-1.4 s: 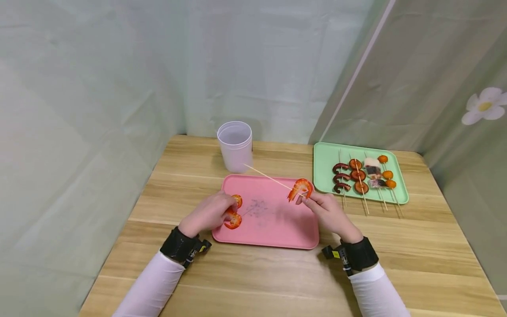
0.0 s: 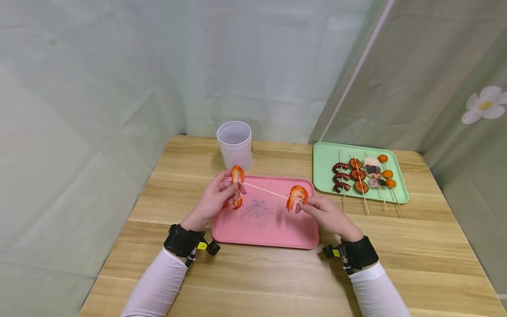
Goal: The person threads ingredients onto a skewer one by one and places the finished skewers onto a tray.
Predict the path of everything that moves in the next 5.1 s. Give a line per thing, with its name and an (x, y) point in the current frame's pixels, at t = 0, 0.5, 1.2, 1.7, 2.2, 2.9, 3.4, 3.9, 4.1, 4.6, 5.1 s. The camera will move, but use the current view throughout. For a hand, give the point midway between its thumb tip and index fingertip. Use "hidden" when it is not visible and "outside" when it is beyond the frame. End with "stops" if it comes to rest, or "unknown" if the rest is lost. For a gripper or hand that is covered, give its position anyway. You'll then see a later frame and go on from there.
orange shrimp: (237, 175) (238, 177) (246, 182) (268, 189) (273, 193) (281, 188) (281, 187) (281, 194) (281, 194) (280, 194) (276, 191)
orange shrimp: (236, 203) (236, 203) (236, 203) (236, 203) (236, 203) (234, 202) (238, 186) (241, 174) (240, 174) (242, 174) (273, 186)
left hand: (230, 180) (230, 182) (236, 195) (256, 203) (262, 206) (222, 201) (229, 189) (235, 181) (234, 181) (236, 184) (254, 195)

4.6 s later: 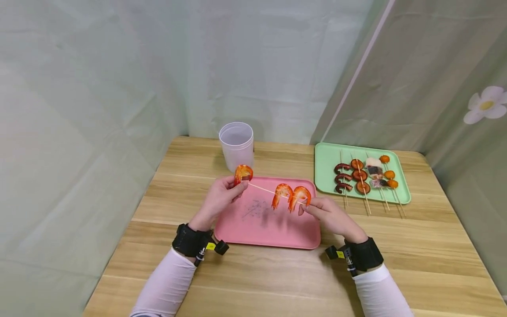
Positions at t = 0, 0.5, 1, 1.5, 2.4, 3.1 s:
orange shrimp: (300, 196) (295, 195) (295, 195) (292, 194) stops
orange shrimp: (244, 173) (274, 184) (274, 184) (269, 180) (268, 188) (268, 181)
left hand: (238, 184) (256, 196) (261, 190) (255, 187) (251, 185) (247, 180)
right hand: (294, 211) (290, 211) (289, 211) (287, 211) (286, 213) (282, 211)

